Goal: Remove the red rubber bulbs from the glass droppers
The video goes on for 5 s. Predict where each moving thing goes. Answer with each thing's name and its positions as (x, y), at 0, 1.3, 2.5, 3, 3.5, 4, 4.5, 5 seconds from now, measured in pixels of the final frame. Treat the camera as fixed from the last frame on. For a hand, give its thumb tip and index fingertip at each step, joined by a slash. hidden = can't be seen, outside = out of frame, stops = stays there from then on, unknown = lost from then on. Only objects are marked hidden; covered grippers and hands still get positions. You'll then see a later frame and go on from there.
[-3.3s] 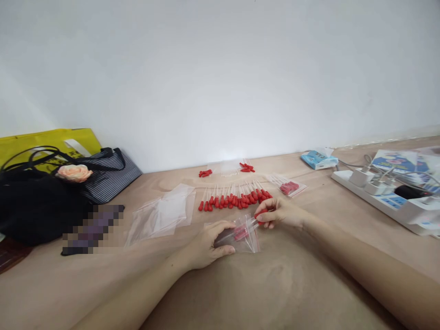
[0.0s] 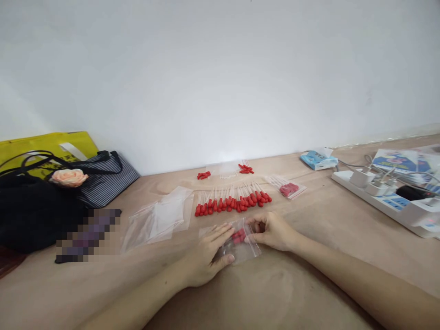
clear zip bag: (232, 243) (224, 255) (225, 246) (232, 246) (227, 249) (189, 230) (162, 216) (164, 217)
bunch of red-bulb droppers: (236, 237) (237, 223) (203, 205) (201, 207) stops
left hand: (234, 260)/(238, 231) (234, 221)/(238, 228) (221, 200)/(213, 194) (229, 239)/(233, 226) (228, 238)/(222, 233) unknown
right hand: (246, 241)/(245, 231) (249, 246)/(240, 244) (253, 237)/(246, 237) (247, 236)/(250, 223) (250, 225)/(246, 217) (289, 184)/(296, 182) (285, 188)/(300, 185) (294, 181)/(299, 184)

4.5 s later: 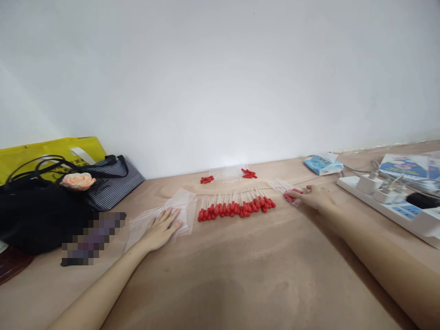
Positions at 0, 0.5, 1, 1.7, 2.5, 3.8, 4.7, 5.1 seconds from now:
clear zip bag: (289, 192) (297, 192) (255, 259) (251, 258) (247, 262) (243, 266) (243, 254) (243, 255)
left hand: (181, 221)/(179, 210) (170, 211)/(174, 206) (204, 226)/(210, 213) (246, 258)/(249, 233) (260, 241)/(265, 242) (255, 236)/(260, 248) (243, 268)/(246, 234) (241, 267)/(245, 236)
right hand: (289, 193)/(305, 190) (299, 186)/(305, 189) (258, 247)/(256, 234) (256, 247)/(263, 249) (268, 251)/(263, 246) (259, 247)/(262, 246) (255, 253)/(253, 240) (250, 254)/(251, 239)

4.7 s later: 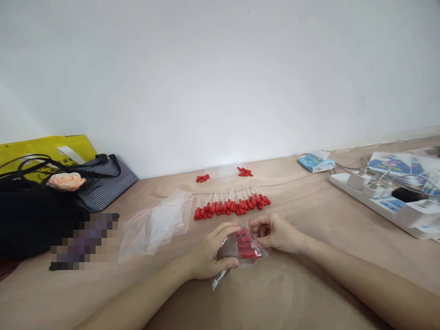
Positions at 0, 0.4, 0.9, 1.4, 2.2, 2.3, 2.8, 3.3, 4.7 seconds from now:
bunch of red-bulb droppers: hidden hidden (249, 241) (252, 238) (271, 213) (277, 199) (278, 192) (273, 195) (273, 197)
left hand: (239, 265)/(242, 231) (237, 264)/(241, 234) (238, 261)/(241, 235) (234, 252)/(240, 235) stops
right hand: (250, 250)/(249, 237) (245, 251)/(247, 237) (254, 250)/(253, 246) (262, 260)/(245, 243) (281, 213)/(274, 209) (288, 200)/(282, 197) (274, 196)/(276, 192) (268, 201)/(273, 196) (259, 238)/(259, 238)

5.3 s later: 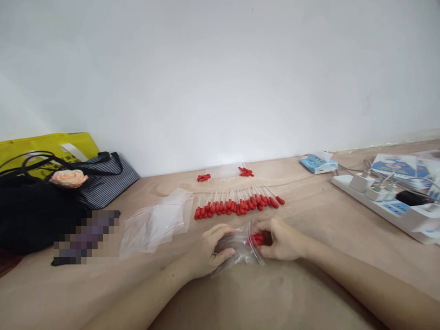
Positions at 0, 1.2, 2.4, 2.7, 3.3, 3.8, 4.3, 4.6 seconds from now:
clear zip bag: (239, 250) (240, 254) (232, 256) (187, 207) (165, 215) stops
bunch of red-bulb droppers: (254, 240) (281, 192) (275, 200) (276, 197) stops
left hand: (233, 251)/(238, 234) (232, 255)/(235, 232) (224, 253)/(221, 242) (193, 213)/(187, 217) (173, 220)/(172, 205) (183, 232)/(183, 221) (202, 243)/(207, 232) (213, 214)/(212, 207)
right hand: (260, 249)/(254, 246) (274, 193)/(276, 191) (271, 207)/(266, 196) (274, 206)/(264, 197) (268, 209)/(266, 197) (261, 230)/(253, 221) (254, 251)/(242, 243) (256, 243)/(248, 244)

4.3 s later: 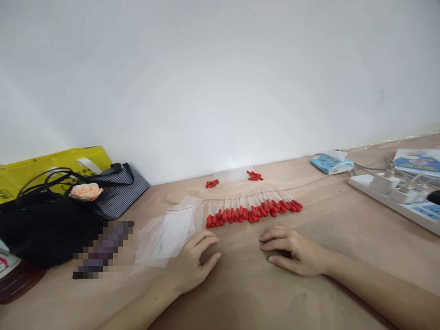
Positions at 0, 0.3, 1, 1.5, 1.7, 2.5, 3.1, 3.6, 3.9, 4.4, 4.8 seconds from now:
red rubber bulb: (210, 224) (214, 222) (237, 232) (238, 235) (241, 239) (239, 241) (228, 230) (225, 235) (230, 235) stops
glass dropper tube: (210, 208) (213, 206) (254, 227) (250, 234) (251, 238) (248, 240) (255, 228) (262, 231) (257, 236) (258, 237) (269, 247)
left hand: (217, 252)/(221, 240) (226, 222)/(225, 214) (229, 236)/(232, 235) (238, 243)/(240, 234) (244, 243)/(248, 237) (238, 242)/(243, 247) (226, 233)/(232, 228) (228, 241)/(227, 240) (229, 242)/(228, 240) (230, 243)/(233, 235) (230, 243)/(232, 234)
right hand: (272, 261)/(259, 252) (273, 253)/(264, 253) (273, 242)/(262, 227) (252, 238)/(246, 235) (252, 240)/(248, 237) (251, 241)/(252, 244) (264, 236)/(249, 226) (271, 236)/(260, 237) (262, 246)/(256, 243) (259, 248)/(253, 238) (250, 207)/(260, 210)

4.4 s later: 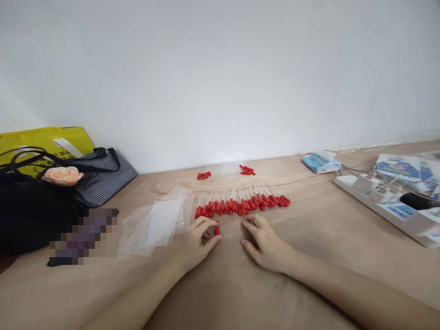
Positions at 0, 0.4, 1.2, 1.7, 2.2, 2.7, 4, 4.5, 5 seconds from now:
glass dropper tube: (245, 230) (256, 242) stops
red rubber bulb: hidden (242, 209) (248, 218) (228, 233) (233, 237) (234, 231) (201, 220) (212, 227) (212, 227)
glass dropper tube: hidden (240, 196) (231, 212) (246, 232) (241, 238) (242, 233) (255, 220) (249, 235) (251, 242)
glass dropper with red bulb: hidden hidden hidden hidden hidden hidden hidden (200, 214) (209, 210)
left hand: (217, 235)/(220, 228) (218, 236)/(219, 227) (235, 228)/(238, 231) (231, 234)/(233, 234) (234, 240)/(238, 230) (232, 232)/(236, 231) (205, 224)/(204, 219) (211, 217)/(210, 214) (216, 212)/(218, 209)
right hand: (246, 241)/(240, 231) (240, 201)/(249, 205) (249, 220)/(250, 223) (253, 236)/(246, 222) (247, 238)/(243, 234) (247, 230)/(238, 229) (266, 224)/(255, 219) (256, 234)/(250, 236) (257, 234)/(250, 235)

